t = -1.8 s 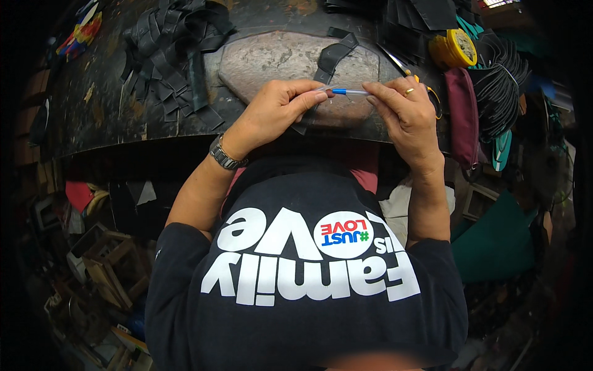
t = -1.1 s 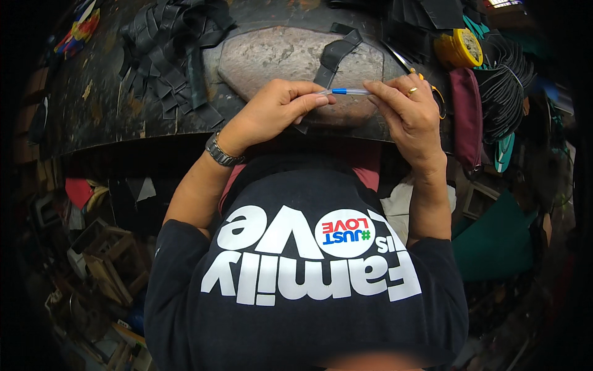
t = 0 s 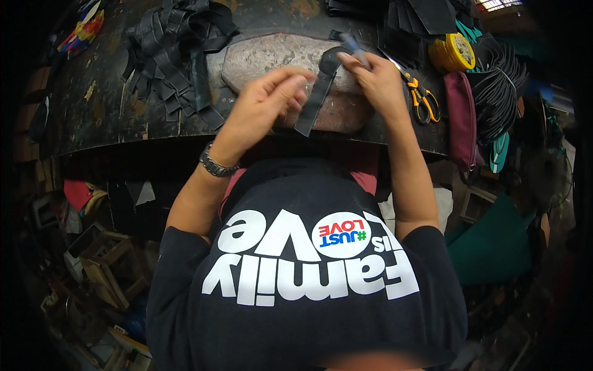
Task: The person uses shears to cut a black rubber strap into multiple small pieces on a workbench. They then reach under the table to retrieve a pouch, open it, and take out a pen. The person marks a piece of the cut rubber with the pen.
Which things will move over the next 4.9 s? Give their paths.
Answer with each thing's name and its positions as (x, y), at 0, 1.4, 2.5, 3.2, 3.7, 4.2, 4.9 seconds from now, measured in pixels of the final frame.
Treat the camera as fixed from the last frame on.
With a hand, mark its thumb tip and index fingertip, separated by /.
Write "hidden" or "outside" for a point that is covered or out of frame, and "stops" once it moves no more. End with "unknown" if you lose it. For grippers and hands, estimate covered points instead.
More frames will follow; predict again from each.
clear pen with blue tip: (359, 56) (346, 150) (370, 169) (375, 153) (391, 131) (369, 152) (355, 92)
black rubber strap: (327, 70) (305, 117) (312, 112) (314, 105) (319, 67) (319, 67) (327, 91)
left hand: (307, 84)/(318, 83) (324, 114)/(334, 106) (326, 123)/(338, 118) (320, 107)/(332, 100) (307, 112)/(312, 100) (313, 124)/(323, 115) (323, 119)/(325, 114)
right hand: (341, 66)/(349, 67) (331, 149)/(339, 137) (341, 149)/(352, 136) (347, 130)/(357, 116) (357, 129)/(339, 124) (336, 153)/(316, 123) (348, 90)/(356, 85)

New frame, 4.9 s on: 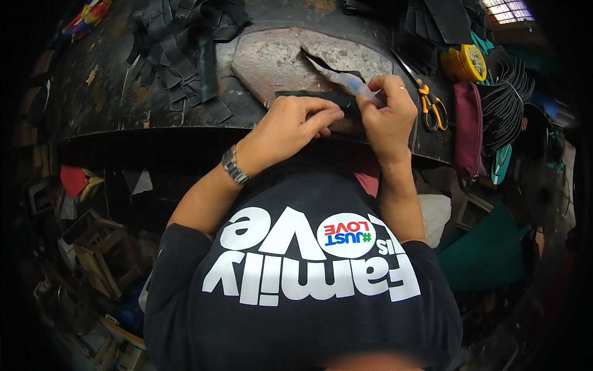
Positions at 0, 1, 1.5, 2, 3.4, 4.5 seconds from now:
clear pen with blue tip: (368, 94) (382, 134) (392, 142) (379, 176) (362, 189) (352, 200)
black rubber strap: (341, 91) (325, 106) (327, 111) (329, 119) (328, 121) (322, 123)
left hand: (334, 119)/(336, 114) (332, 119)/(339, 108) (338, 129)/(348, 118) (339, 139)/(348, 130) (337, 141)/(345, 136) (330, 158)/(337, 144)
right hand: (361, 92)/(369, 87) (350, 131)/(360, 119) (353, 138)/(365, 130) (348, 151)/(364, 143) (347, 153)/(359, 152) (343, 163)/(348, 157)

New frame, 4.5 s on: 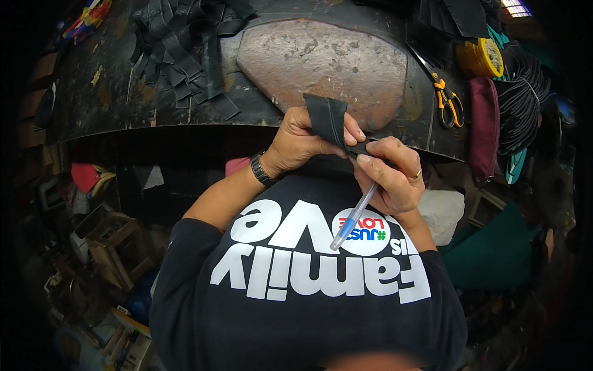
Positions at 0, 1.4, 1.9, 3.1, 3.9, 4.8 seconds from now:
clear pen with blue tip: (363, 202) (384, 162) (379, 113) (384, 198) (384, 143) (417, 117)
black rubber strap: (332, 123) (333, 105) (334, 95) (359, 106) (365, 105) (334, 88)
left hand: (341, 157)/(348, 143) (339, 131)/(342, 122) (328, 115)/(338, 102) (355, 116)/(360, 111) (367, 129)/(375, 111) (344, 107)/(346, 101)
right hand: (354, 162)/(360, 158) (345, 146)/(358, 137) (352, 135)/(368, 108) (382, 202)/(377, 211) (370, 154)/(371, 147) (409, 113)/(397, 110)

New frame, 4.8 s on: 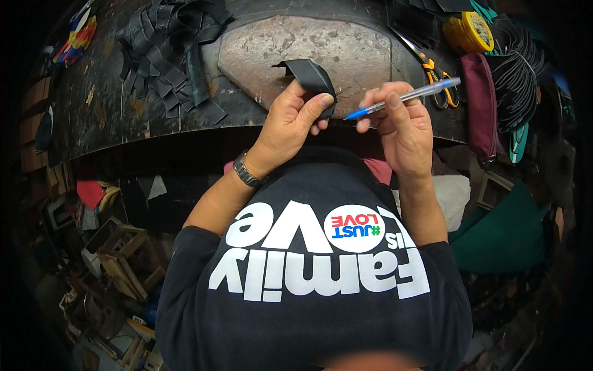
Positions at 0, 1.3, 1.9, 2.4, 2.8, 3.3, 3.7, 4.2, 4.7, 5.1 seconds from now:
clear pen with blue tip: (402, 98) (408, 89) (373, 84) (345, 62) (372, 53) (353, 76) (344, 124) (371, 111) stops
black rubber strap: (313, 80) (308, 21) outside stops
black rubber strap: hidden hidden hidden (311, 85) (313, 72) (306, 88) (300, 89) (308, 90) stops
left hand: (327, 98)/(329, 92) (326, 43)/(323, 45) (181, 41)/(180, 33) (295, 85)/(309, 77) (313, 100)/(333, 117) (324, 101)/(331, 88) (321, 101)/(324, 98) (320, 113)/(333, 102) (321, 117)/(335, 105) (323, 121)/(337, 111)
right hand: (393, 96)/(380, 94) (406, 81)/(393, 106) (339, 86)/(327, 90) (326, 79)/(320, 74) (344, 77)/(344, 65) (342, 110)/(345, 87) (337, 135)/(341, 119) (343, 123)/(355, 116) stops

